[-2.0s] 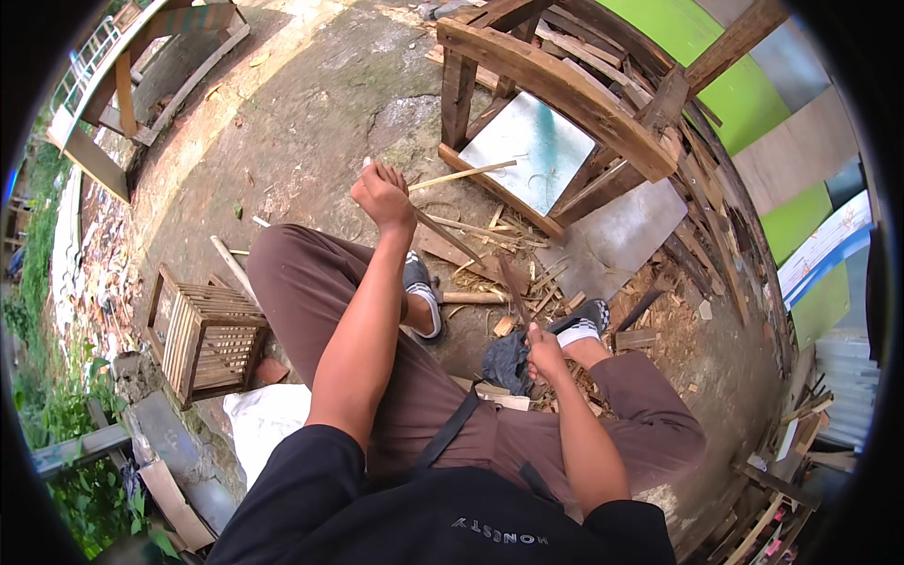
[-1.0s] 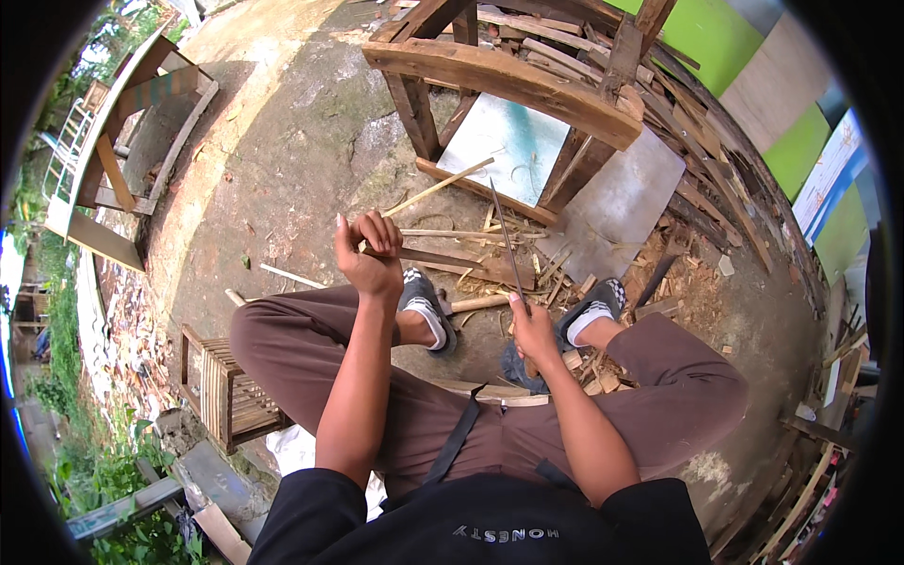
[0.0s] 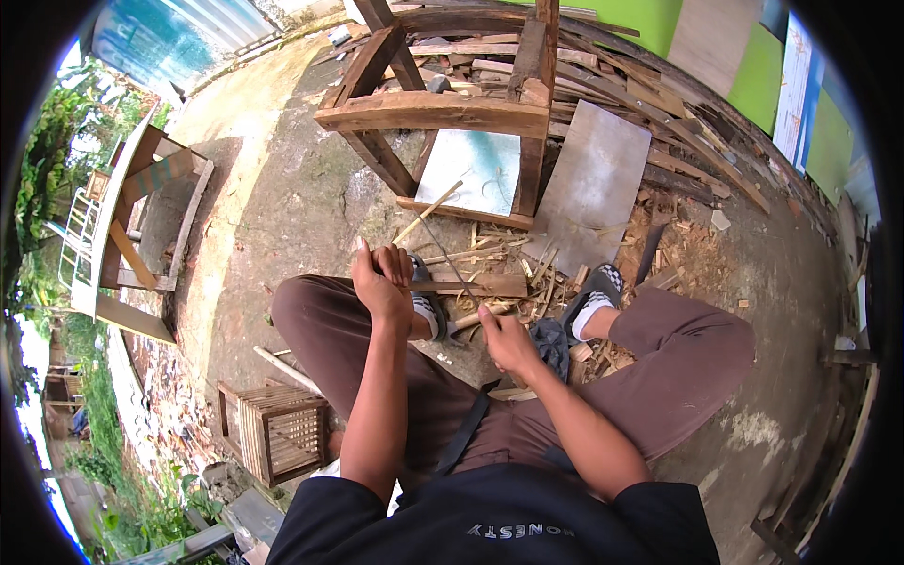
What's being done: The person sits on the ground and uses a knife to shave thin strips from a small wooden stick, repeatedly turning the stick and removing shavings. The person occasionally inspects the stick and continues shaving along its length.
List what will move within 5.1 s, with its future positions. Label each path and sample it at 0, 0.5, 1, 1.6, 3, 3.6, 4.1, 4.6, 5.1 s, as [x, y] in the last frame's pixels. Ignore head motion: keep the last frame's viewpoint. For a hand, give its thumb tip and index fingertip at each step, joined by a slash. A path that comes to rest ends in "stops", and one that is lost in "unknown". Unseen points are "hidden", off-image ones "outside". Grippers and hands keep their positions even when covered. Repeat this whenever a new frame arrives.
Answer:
long knife with wooden handle: [463, 285] [459, 287] [453, 291] [449, 293] [461, 284] [453, 295] [478, 293] [507, 312] [509, 316]
left hand: [356, 239]/[383, 281] [358, 260]/[395, 300] [361, 258]/[396, 300] [373, 264]/[408, 307] [368, 256]/[401, 296] [364, 256]/[398, 295] [359, 251]/[392, 289] [349, 254]/[382, 288] [349, 255]/[383, 289]
right hand: [482, 308]/[489, 339] [475, 314]/[483, 344] [471, 318]/[482, 343] [473, 317]/[484, 342] [478, 311]/[488, 335] [476, 316]/[483, 334] [489, 316]/[495, 335] [506, 322]/[512, 344] [510, 325]/[518, 347]

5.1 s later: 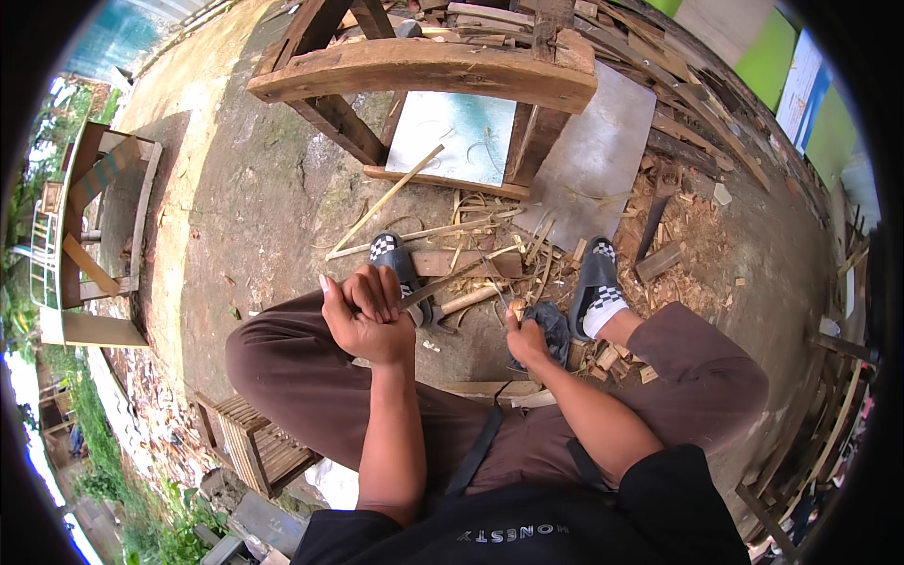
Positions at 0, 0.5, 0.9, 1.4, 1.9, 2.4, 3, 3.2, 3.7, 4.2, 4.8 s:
long knife with wooden handle: [503, 299] [478, 284] [442, 276] [433, 284] [460, 275] [455, 277] [445, 275] [477, 271] [464, 272] [462, 277] [506, 286]
left hand: [314, 279]/[365, 322] [309, 280]/[357, 318] [314, 292]/[362, 331] [321, 304]/[373, 345] [323, 303]/[375, 346] [320, 286]/[369, 331] [321, 273]/[367, 318] [320, 273]/[367, 320] [322, 271]/[369, 317] [313, 279]/[363, 323] [311, 277]/[359, 321]
right hand: [506, 311]/[514, 332] [496, 310]/[502, 328] [468, 306]/[477, 325] [464, 309]/[475, 329] [478, 299]/[491, 323] [472, 302]/[482, 320] [471, 302]/[483, 322] [485, 293]/[495, 317] [482, 296]/[491, 316] [483, 300]/[490, 315] [508, 299]/[512, 321]

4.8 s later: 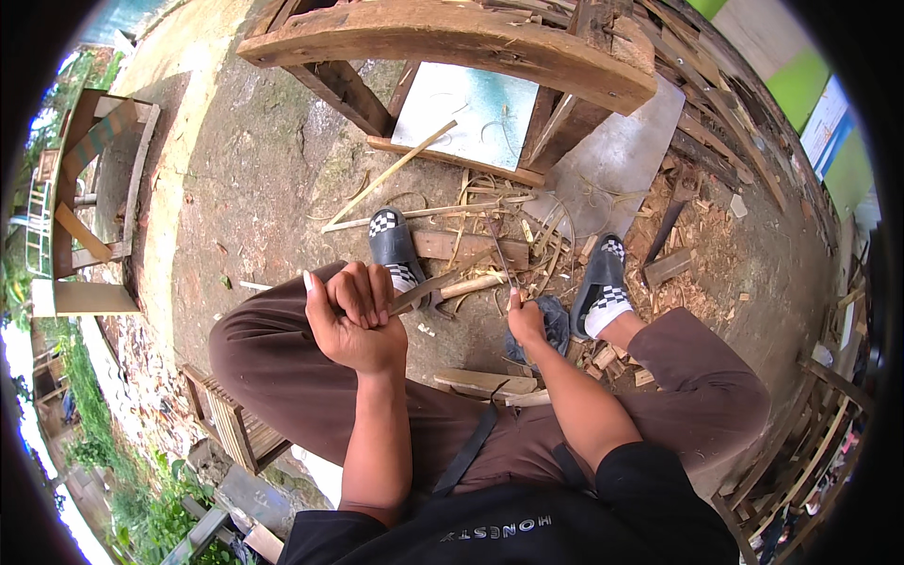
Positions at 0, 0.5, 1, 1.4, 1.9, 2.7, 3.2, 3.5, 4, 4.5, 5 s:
long knife with wooden handle: [508, 275] [501, 272] [467, 268] [465, 267] [452, 271] [455, 269] [446, 272] [448, 272] [443, 271] [432, 276] [421, 283]
flat bamboo stick: [410, 297] [419, 303] [419, 318] [431, 326] [429, 325] [432, 321] [425, 323] [422, 319] [407, 313] [409, 314] [413, 322]
left hand: [299, 275]/[352, 326] [319, 272]/[366, 333] [318, 288]/[365, 346] [327, 299]/[372, 356] [324, 302]/[369, 361] [328, 302]/[376, 359] [316, 302]/[367, 355] [312, 304]/[365, 355] [301, 293]/[350, 346] [298, 298]/[351, 350] [306, 300]/[356, 354]
right hand: [509, 289]/[512, 311] [508, 284]/[496, 316] [481, 311]/[477, 329] [480, 302]/[476, 325] [472, 306]/[469, 319] [472, 308]/[468, 321] [471, 306]/[469, 318] [470, 307]/[468, 319] [464, 305]/[463, 320] [455, 316]/[459, 332] [451, 319]/[457, 335]

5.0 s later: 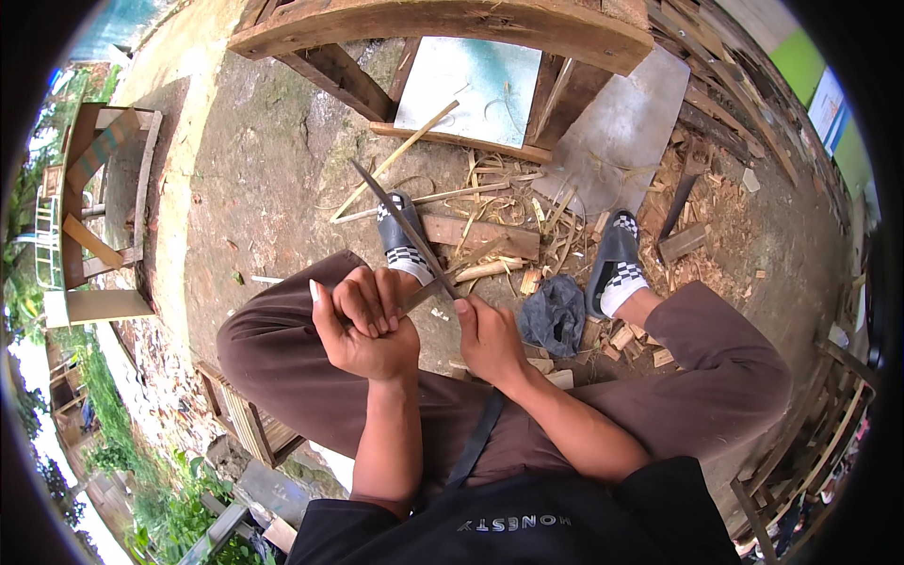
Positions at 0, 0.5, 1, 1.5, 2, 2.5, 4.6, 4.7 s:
long knife with wooden handle: [429, 261] [447, 252] [438, 254] [443, 248] [489, 247] [483, 249] [664, 251] [666, 251]
flat bamboo stick: [418, 298] [419, 296] [429, 298] [431, 293] [431, 288] [409, 278] [332, 260] [336, 251]
left hand: [307, 279]/[360, 333] [308, 279]/[363, 331] [320, 281]/[376, 333] [328, 280]/[385, 334] [318, 278]/[375, 332] [299, 258]/[351, 314] [123, 160]/[169, 218] [128, 133]/[168, 194]
right hand: [461, 297]/[469, 314] [473, 284]/[473, 299] [468, 288]/[468, 302] [479, 281]/[482, 307] [498, 271]/[499, 293] [498, 275]/[498, 296] [633, 311]/[636, 327] [634, 316]/[637, 329]

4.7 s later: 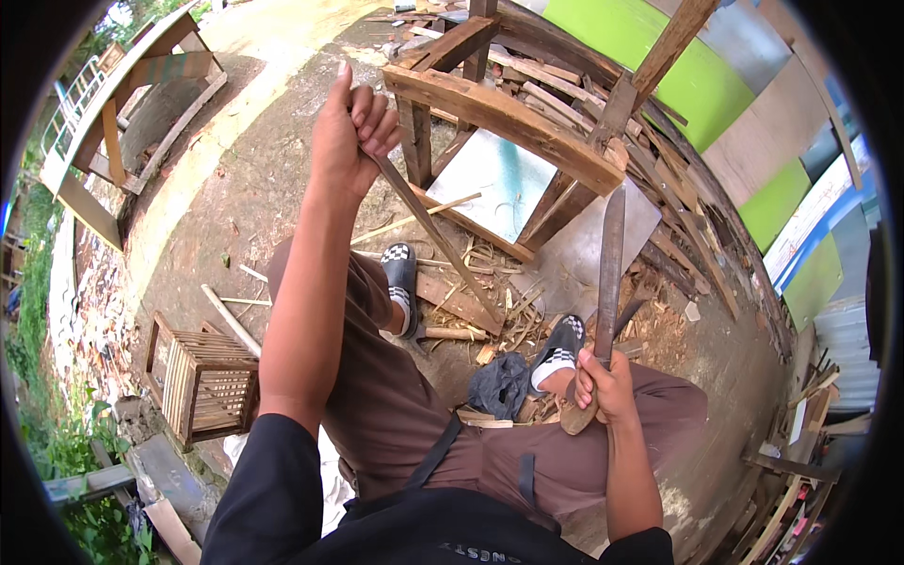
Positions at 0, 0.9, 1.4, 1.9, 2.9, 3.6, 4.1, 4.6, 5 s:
long knife with wooden handle: [609, 307] [579, 270] [709, 334] [701, 335] [628, 323] [572, 338] [565, 341] [518, 331] [468, 300]
flat bamboo stick: [427, 223] [569, 246] [704, 339] [688, 331] [583, 314] [457, 283] [465, 286] [456, 280] [466, 281]
left hand: [345, 69]/[350, 125] [506, 70]/[574, 107] [602, 320]/[601, 301] [592, 319]/[590, 303] [539, 342]/[556, 323] [440, 253]/[442, 267] [465, 270]/[457, 277] [393, 236]/[444, 264] [409, 238]/[433, 290]
right hand: [581, 349]/[582, 363] [544, 311]/[541, 310] [685, 335]/[675, 319] [695, 339]/[686, 318] [624, 305]/[607, 298] [570, 330]/[567, 331] [564, 335]/[562, 336] [525, 331]/[515, 324] [472, 333]/[473, 314]

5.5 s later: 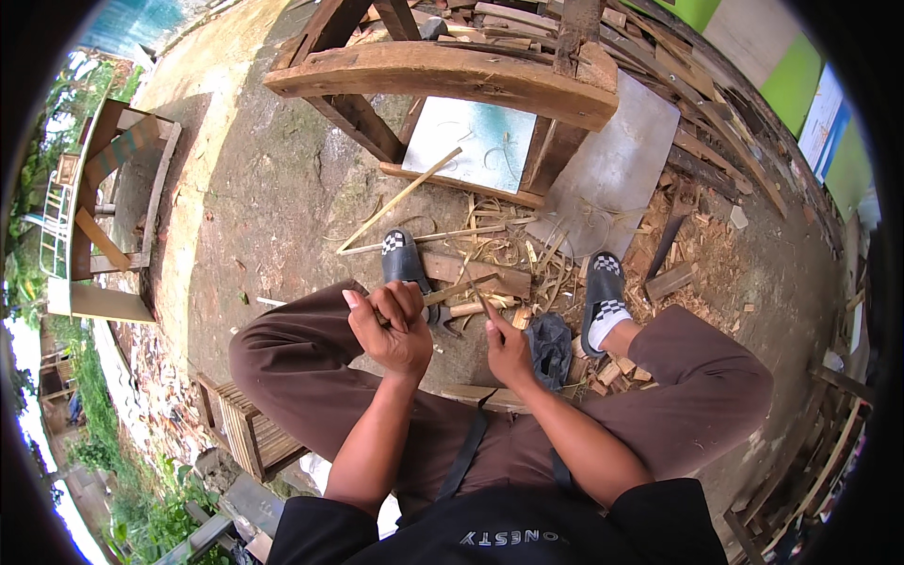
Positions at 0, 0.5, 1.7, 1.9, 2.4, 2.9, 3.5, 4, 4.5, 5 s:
long knife with wooden handle: [477, 292] [464, 291] [477, 305] [497, 307] [513, 312] [516, 309] [519, 289] [482, 285] [480, 292] [458, 305]
flat bamboo stick: [435, 298] [427, 293] [410, 295] [409, 289] [417, 279] [407, 289] [419, 323] [409, 308] [408, 297] [406, 315]
left hand: [342, 295]/[394, 331] [332, 296]/[387, 327] [315, 290]/[360, 317] [313, 280]/[355, 308] [323, 260]/[368, 286] [312, 271]/[357, 290] [323, 309]/[386, 344] [318, 309]/[373, 359] [318, 311]/[379, 356] [321, 328]/[376, 365]
right hand: [491, 323]/[490, 300] [482, 321]/[480, 299] [496, 331]/[492, 309] [506, 330]/[505, 308] [520, 328]/[518, 310] [526, 328]/[522, 310] [528, 297]/[527, 315] [498, 301]/[505, 323] [491, 312]/[497, 326] [469, 319]/[480, 334]

